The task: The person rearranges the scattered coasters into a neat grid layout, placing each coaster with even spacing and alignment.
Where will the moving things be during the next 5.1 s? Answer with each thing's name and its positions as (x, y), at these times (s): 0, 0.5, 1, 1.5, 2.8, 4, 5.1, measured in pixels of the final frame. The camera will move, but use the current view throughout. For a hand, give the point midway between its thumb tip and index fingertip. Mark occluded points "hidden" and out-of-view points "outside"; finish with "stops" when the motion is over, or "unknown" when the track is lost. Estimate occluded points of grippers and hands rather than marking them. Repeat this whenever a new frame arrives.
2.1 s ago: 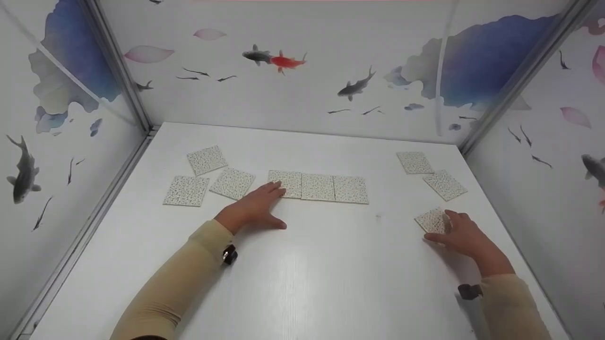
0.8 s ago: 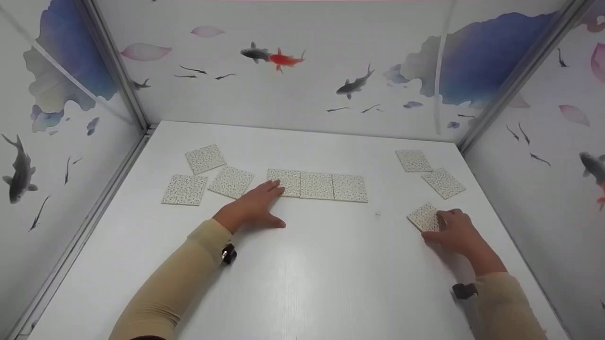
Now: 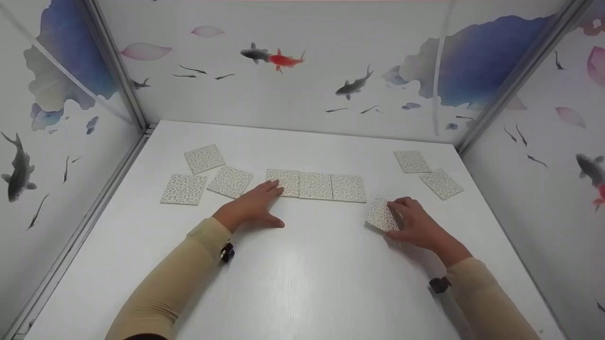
speckled cream square coaster: (384, 215) (364, 216) (353, 217) stops
right hand: (390, 219) (369, 219) (358, 220) (358, 216) (356, 221) (357, 221) (389, 192)

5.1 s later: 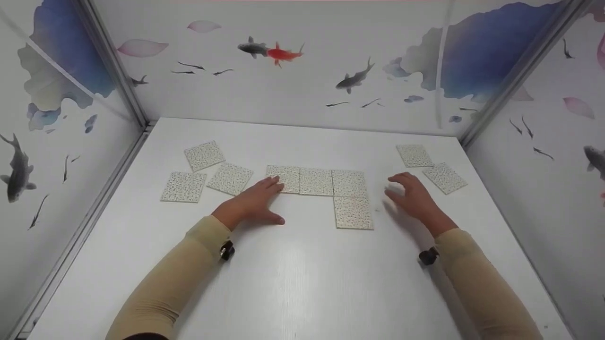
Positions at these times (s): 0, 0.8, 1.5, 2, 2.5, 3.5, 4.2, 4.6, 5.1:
speckled cream square coaster: (444, 178) (444, 178) (444, 179) (443, 179) (432, 172) (380, 179) (349, 189) (333, 194) (319, 200)
right hand: (390, 187) (446, 175) (447, 180) (446, 181) (435, 178) (385, 184) (354, 194) (339, 200) (326, 206)

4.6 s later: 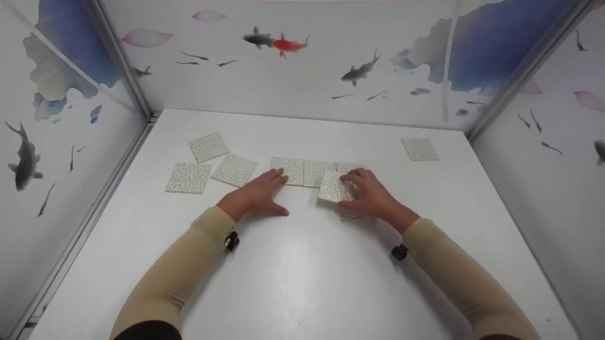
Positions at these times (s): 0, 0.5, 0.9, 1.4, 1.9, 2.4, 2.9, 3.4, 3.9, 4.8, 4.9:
speckled cream square coaster: (337, 187) (323, 192) (319, 196) (317, 197) (319, 200) stops
right hand: (343, 193) (330, 198) (325, 201) (323, 203) (325, 206) (326, 208) (326, 208) (345, 196) stops

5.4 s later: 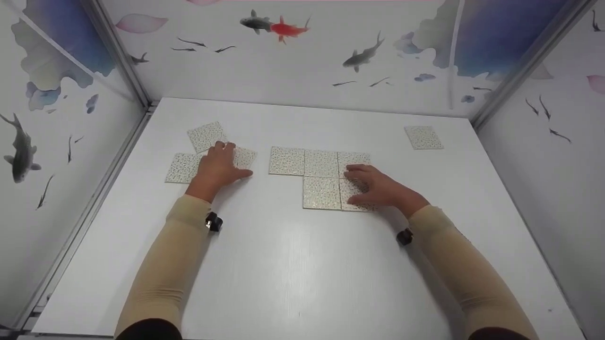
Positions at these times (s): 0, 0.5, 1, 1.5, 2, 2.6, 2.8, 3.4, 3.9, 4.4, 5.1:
speckled cream square coaster: (233, 161) (234, 161) (235, 160) (239, 160) (262, 168) (276, 176) (279, 177) (284, 179) (285, 185) (284, 191) (285, 191)
left hand: (247, 161) (243, 167) (242, 166) (246, 167) (265, 175) (278, 182) (279, 182) (284, 184) (286, 190) (287, 197) (287, 196)

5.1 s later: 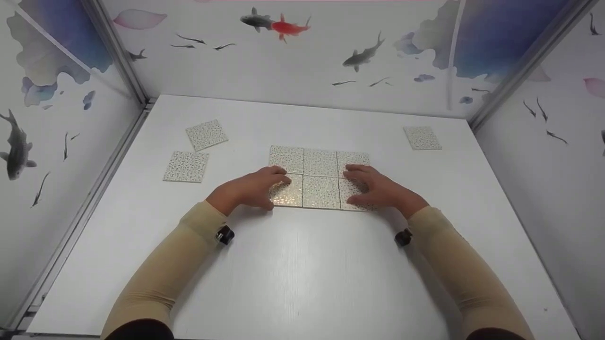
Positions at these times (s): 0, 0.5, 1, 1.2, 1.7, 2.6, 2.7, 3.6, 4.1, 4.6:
left hand: (286, 196) (286, 194) (287, 195) (287, 190) (244, 168) (197, 168) stops

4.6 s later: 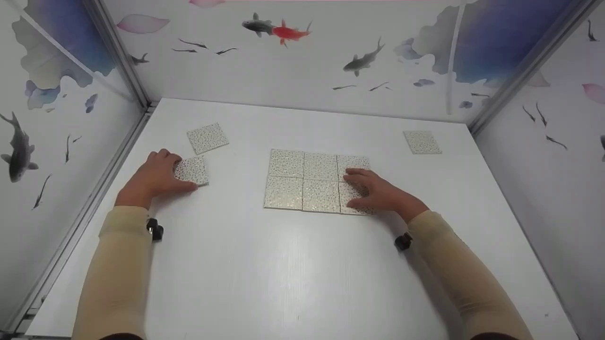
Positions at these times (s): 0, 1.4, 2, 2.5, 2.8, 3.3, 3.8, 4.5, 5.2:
speckled cream square coaster: (190, 172) (225, 182) (240, 189) (257, 200) (267, 210) (277, 214) (283, 219) (281, 227) (280, 228)
left hand: (196, 175) (231, 185) (246, 191) (263, 203) (272, 211) (282, 216) (287, 223) (287, 228) (286, 230)

